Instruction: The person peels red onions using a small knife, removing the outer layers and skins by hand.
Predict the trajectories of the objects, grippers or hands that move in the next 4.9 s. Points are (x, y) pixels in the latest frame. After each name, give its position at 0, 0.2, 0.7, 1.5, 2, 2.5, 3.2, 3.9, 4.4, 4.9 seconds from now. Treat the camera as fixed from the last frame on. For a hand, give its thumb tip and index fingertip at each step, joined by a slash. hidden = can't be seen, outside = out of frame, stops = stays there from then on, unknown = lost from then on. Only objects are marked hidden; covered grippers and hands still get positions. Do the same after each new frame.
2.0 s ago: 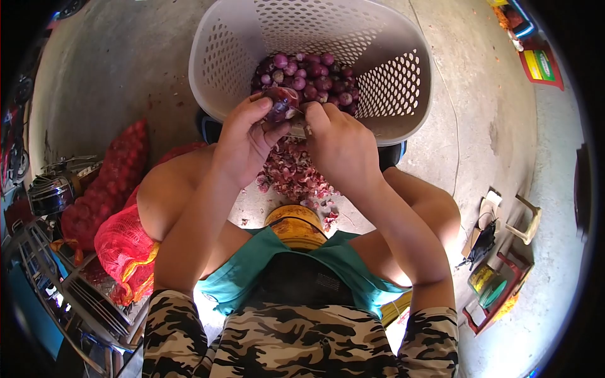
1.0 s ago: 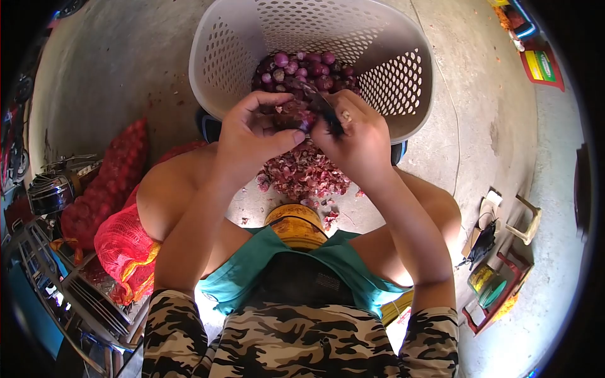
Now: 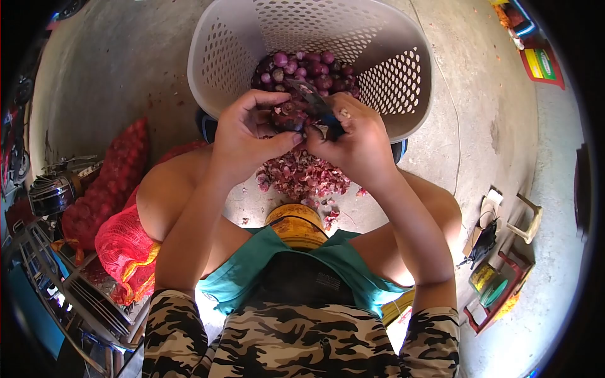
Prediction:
dark red onion: (289, 114) (290, 109) (285, 111) (293, 119) (290, 119) (280, 105) (293, 118) (290, 115) (282, 111) (282, 110)
small knife with black and blue handle: (320, 108) (332, 103) (328, 111) (322, 129) (321, 131) (321, 140) (328, 124) (321, 128) (334, 113) (325, 136)
left hand: (296, 138)/(288, 97) (294, 130)/(281, 88) (266, 119)/(281, 86) (294, 140)/(298, 96) (292, 146)/(292, 92) (287, 132)/(279, 80) (295, 148)/(289, 94) (294, 138)/(288, 94) (293, 133)/(283, 89) (294, 133)/(280, 86)
right hand: (311, 134)/(324, 115) (319, 120)/(330, 102) (330, 119)/(341, 121) (306, 144)/(331, 136) (302, 147)/(330, 143) (305, 156)/(327, 143) (305, 138)/(333, 129) (304, 131)/(329, 131) (321, 126)/(343, 120) (323, 146)/(329, 134)

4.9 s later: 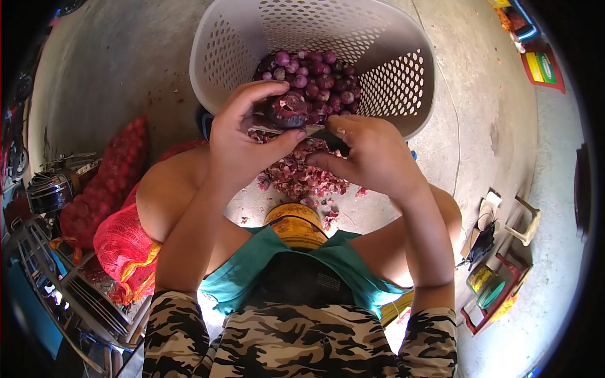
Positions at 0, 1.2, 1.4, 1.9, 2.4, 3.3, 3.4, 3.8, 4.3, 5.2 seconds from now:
dark red onion: (287, 110) (284, 114) (285, 116) (286, 111) (286, 112) (287, 115) (285, 113) (284, 116) (289, 117) (289, 123)
small knife with black and blue handle: (330, 137) (307, 122) (310, 120) (320, 116) (312, 122) hidden hidden hidden hidden hidden
left hand: (298, 134)/(286, 86) (285, 126)/(277, 94) (289, 132)/(280, 99) (298, 130)/(282, 90) (298, 133)/(282, 90) (300, 135)/(284, 96) (293, 133)/(279, 97) (294, 136)/(282, 99) (299, 139)/(285, 101) (297, 142)/(289, 106)
right hand: (327, 148)/(334, 136) (316, 140)/(319, 131) (313, 140)/(317, 133) (318, 138)/(330, 126) (312, 145)/(321, 128) (314, 142)/(321, 134) (313, 140)/(319, 130) (312, 139)/(316, 130) (309, 146)/(317, 126) (311, 138)/(309, 112)

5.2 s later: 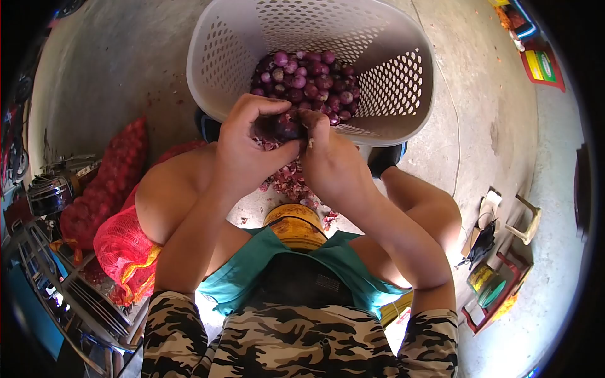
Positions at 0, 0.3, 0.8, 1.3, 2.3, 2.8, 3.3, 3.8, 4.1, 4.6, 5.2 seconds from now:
dark red onion: (286, 125) (286, 123) (280, 119) (284, 126) (289, 130) (277, 108) (269, 100) (265, 98) (264, 96) (268, 79) hidden
small knife with black and blue handle: hidden (305, 123) (316, 124) (334, 123) (334, 125) (327, 158) (311, 148) (319, 133) (319, 133) (324, 146) (312, 143)
left hand: (295, 144)/(286, 108) (297, 143)/(285, 102) (291, 140)/(282, 96) (293, 151)/(288, 104) (296, 154)/(293, 109) (256, 106)/(268, 84) (240, 90)/(259, 84) (236, 85)/(264, 87) (235, 83)/(256, 82) (258, 85)/(262, 77) (215, 161)/(213, 130)
right hand: (308, 139)/(306, 114) (306, 144)/(306, 111) (304, 140)/(312, 112) (305, 137)/(313, 124) (312, 130)/(317, 114) (315, 173)/(317, 162) (317, 161)/(321, 148) (321, 150)/(326, 132) (326, 154)/(331, 142) (331, 162)/(338, 155) (322, 166)/(328, 145)

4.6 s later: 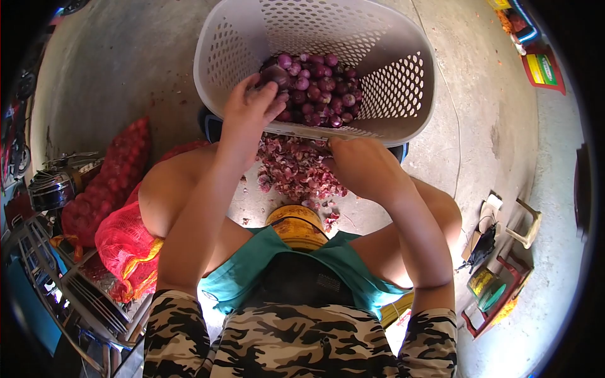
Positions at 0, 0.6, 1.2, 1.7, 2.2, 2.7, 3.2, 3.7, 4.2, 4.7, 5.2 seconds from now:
small knife with black and blue handle: (327, 145) (316, 140) (322, 151) (321, 148) (324, 147) (322, 148) (319, 150) (314, 144) (326, 152) (325, 152) (320, 150)
pinkish red onion: hidden hidden hidden hidden hidden hidden hidden hidden (115, 296) (271, 267) outside
red mesh sack with yellow rim: (128, 248) (128, 248) (129, 246) (133, 228) (133, 226) (130, 230) (130, 231) (140, 243) (133, 255) (134, 265) (134, 265)
left hand: (265, 83)/(268, 77) (224, 153)/(223, 122) (135, 248)/(133, 248) (153, 230)/(152, 223) (164, 210)/(162, 204) (167, 205)/(164, 198) (154, 211)/(150, 203) (159, 244)/(156, 236) (118, 302)/(111, 282) (262, 287)/(286, 265) (435, 367)/outside
right hand: (334, 160)/(341, 154) (326, 163)/(331, 143) (341, 169)/(339, 166) (339, 165)/(338, 150) (334, 174)/(336, 153) (333, 176)/(334, 155) (325, 181)/(327, 159) (329, 164)/(324, 145) (334, 170)/(339, 161) (339, 177)/(339, 159) (334, 175)/(330, 155)

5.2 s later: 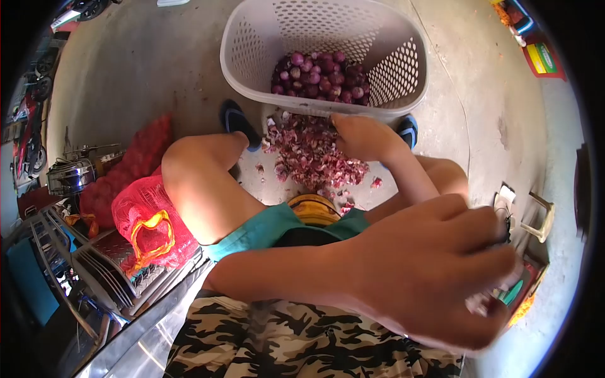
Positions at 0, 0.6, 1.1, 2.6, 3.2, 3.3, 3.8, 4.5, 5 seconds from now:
small knife with black and blue handle: (329, 117) (328, 116) (326, 117) (329, 108) (346, 111) (348, 110) (344, 110) (335, 111) (329, 108)
pinkish red onion: (480, 302) hidden hidden (333, 152) (314, 120) (316, 118) (316, 118) (316, 117) (317, 111)
left hand: (465, 289)/(481, 290) (492, 320)/(506, 314) (484, 332)/(499, 318) (340, 182)/(336, 138) (303, 127)/(310, 94) (306, 127)/(313, 92) (303, 129)/(316, 94) (303, 130)/(312, 92) (312, 127)/(312, 89)
right hand: (342, 138)/(339, 122) (342, 137)/(339, 123) (341, 137)/(338, 123) (343, 131)/(334, 109) (327, 141)/(333, 113) (329, 137)/(338, 114) (327, 128)/(334, 111) (325, 126)/(326, 118) (328, 115)/(329, 117)

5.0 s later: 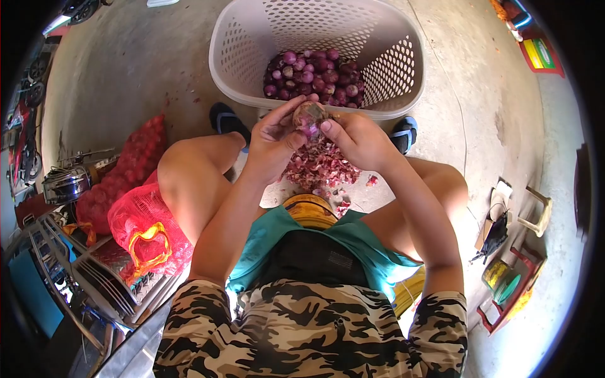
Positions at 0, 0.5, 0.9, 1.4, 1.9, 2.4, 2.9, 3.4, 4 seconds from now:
small knife with black and blue handle: (321, 115) (319, 106) (317, 117) (314, 133) (328, 113) (317, 112) (305, 112) (316, 139) (326, 110)
pinkish red onion: (309, 119) (309, 110) (287, 99) (287, 104) (291, 107) (298, 110) (293, 107) (280, 96) (281, 97)
left hand: (304, 137)/(304, 95) (309, 125)/(299, 90) (275, 101)/(273, 87) (269, 100)/(275, 87) (272, 99)/(285, 93) (275, 105)/(297, 98) (269, 109)/(287, 99) (256, 96)/(271, 87) (292, 114)/(278, 87)
right hand: (320, 124)/(321, 123) (321, 114)/(317, 123) (304, 133)/(327, 121) (314, 151)/(327, 137) (316, 133)/(336, 118) (306, 129)/(328, 115) (299, 122)/(316, 119) (316, 150)/(325, 136) (333, 124)/(332, 120)

